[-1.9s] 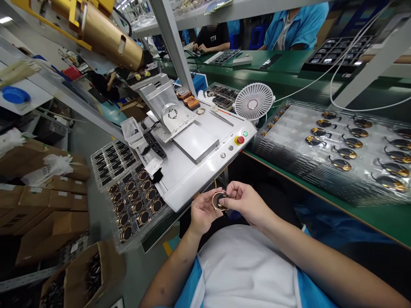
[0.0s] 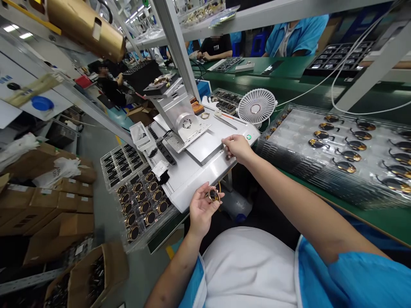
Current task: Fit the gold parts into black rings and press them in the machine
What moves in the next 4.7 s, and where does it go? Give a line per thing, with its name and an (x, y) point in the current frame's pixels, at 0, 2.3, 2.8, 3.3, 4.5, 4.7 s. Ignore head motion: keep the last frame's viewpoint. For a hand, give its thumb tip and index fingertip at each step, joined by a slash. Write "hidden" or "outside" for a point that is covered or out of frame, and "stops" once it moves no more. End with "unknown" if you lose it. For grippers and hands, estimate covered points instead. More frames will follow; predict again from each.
gold ring case: (161, 82) (161, 82) (161, 82) (161, 82) (202, 90) (240, 120)
gold ring case: hidden hidden (123, 188) (125, 171) (166, 84) (166, 82)
left hand: (217, 202)/(208, 184) (138, 181)/(137, 174) (127, 189)/(126, 186) (136, 177)/(133, 175) (174, 81)/(170, 98) (176, 91)/(177, 95)

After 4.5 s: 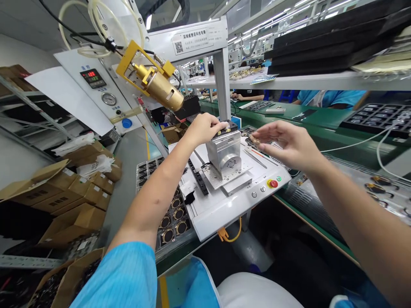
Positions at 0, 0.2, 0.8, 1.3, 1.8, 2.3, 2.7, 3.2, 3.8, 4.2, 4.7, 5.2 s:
gold ring case: (254, 139) (279, 166) (282, 198) (273, 216) (262, 240) (257, 238) (261, 242) (275, 250) (258, 247) (244, 241) (257, 248) (263, 255)
black round disc with flex cable: hidden (366, 201) (366, 201) (366, 201) (366, 201) (365, 200) (369, 197) (298, 226) (267, 220) (254, 216) (256, 212) (264, 214)
gold ring case: (222, 127) (221, 126) (223, 127) (215, 122) stops
left hand: (226, 124)/(218, 135) (227, 132)/(225, 133) (230, 145)/(224, 129) (231, 206)/(231, 192) (261, 245)/(259, 229) (261, 245)/(257, 229) (264, 248)/(258, 234) (277, 262)/(274, 230) (258, 256)/(257, 225) (245, 247)/(245, 219) (265, 262)/(246, 215) (274, 277)/(260, 226)
right hand: (254, 149)/(255, 136) (280, 173)/(282, 163) (283, 198)/(284, 189) (270, 199)/(276, 178) (265, 260)/(262, 222) (345, 203)/(345, 200) (364, 201)/(364, 204) (296, 227)/(287, 227) (266, 221)/(268, 227) (250, 173)/(253, 174) (251, 209)/(250, 207) (258, 216)/(257, 218)

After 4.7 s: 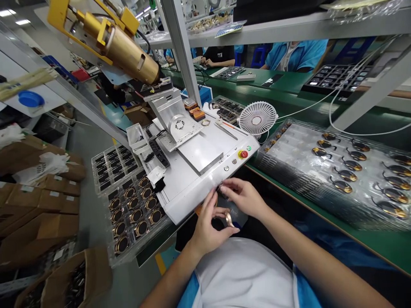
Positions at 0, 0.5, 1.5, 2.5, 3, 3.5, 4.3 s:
gold ring case: (229, 220) (234, 225) (221, 210) (223, 213) (223, 211) (210, 198) (215, 204)
black round disc with flex cable: (223, 190) (230, 191) (225, 212) (229, 210) (229, 208) (215, 197) (214, 204)
left hand: (236, 230)/(218, 192) (243, 242)/(229, 200) (224, 223)/(217, 201) (225, 226)/(216, 202) (227, 223)/(217, 202) (213, 205)/(205, 191) (223, 212)/(207, 190)
right hand: (221, 185)/(222, 183) (227, 192)/(227, 193) (220, 215)/(231, 210) (220, 213)/(230, 204) (217, 211)/(229, 211) (209, 190)/(219, 187) (217, 204)/(224, 203)

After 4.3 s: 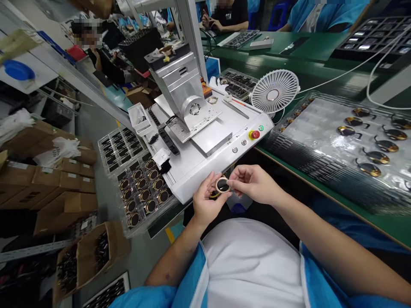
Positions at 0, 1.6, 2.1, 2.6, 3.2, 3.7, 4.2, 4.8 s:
gold ring case: (166, 50) (166, 50) (166, 50) (166, 50) outside (290, 76) (254, 150) (240, 191)
gold ring case: hidden hidden (148, 166) (132, 154) (147, 27) (165, 38) (156, 26) (156, 26)
left hand: (230, 194)/(214, 171) (205, 180)/(203, 173) (153, 170)/(153, 163) (144, 159)/(136, 150) (161, 47)/(157, 25) (174, 50)/(178, 66) (176, 79)/(173, 51) (236, 197)/(234, 183)

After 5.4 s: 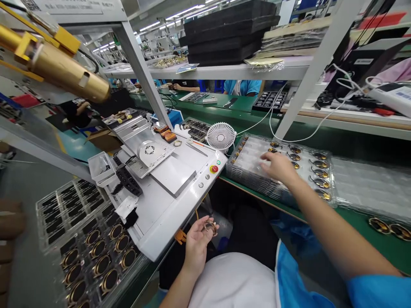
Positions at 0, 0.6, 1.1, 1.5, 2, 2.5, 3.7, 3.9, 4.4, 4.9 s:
gold ring case: (210, 228) (209, 231) (214, 239) (200, 236) (200, 243) (215, 243) (200, 236) stops
black round disc with flex cable: (270, 156) (272, 155) (210, 217) (187, 218) (177, 222) (195, 213) (189, 238) (192, 238) (198, 234) (197, 231)
left hand: (210, 229)/(207, 217) (208, 234)/(207, 222) (213, 248)/(214, 212) (197, 243)/(199, 217) (205, 254)/(192, 219) (223, 253)/(207, 219) (206, 248)/(197, 226) (206, 250)/(196, 227) (206, 250)/(196, 227) (208, 245)/(196, 228)
right hand: (258, 165)/(259, 161) (269, 155)/(266, 155) (220, 214)/(219, 222) (202, 209)/(207, 211) (193, 178)/(202, 177) (202, 210)/(203, 210) (198, 239)/(210, 227) (199, 238)/(209, 227) (199, 238)/(208, 227) (195, 237)/(209, 233)

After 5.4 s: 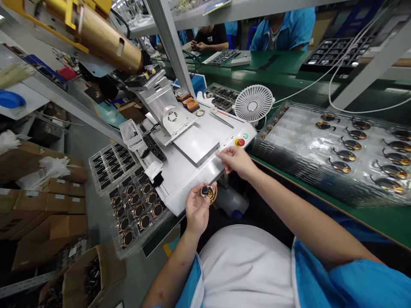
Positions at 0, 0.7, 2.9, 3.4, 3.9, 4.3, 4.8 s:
gold ring case: (143, 74) (143, 74) (143, 74) (143, 74) (143, 74) (157, 84) (150, 46)
gold ring case: hidden hidden hidden (129, 194) (144, 180) (133, 183) (140, 86)
left hand: (208, 199)/(204, 187) (221, 201)/(204, 180) (171, 196)/(170, 188) (136, 191)/(135, 190) (144, 192)/(144, 190) (134, 198)/(132, 196) (148, 88)/(148, 93)
right hand: (209, 155)/(221, 156) (213, 188)/(221, 192) unknown

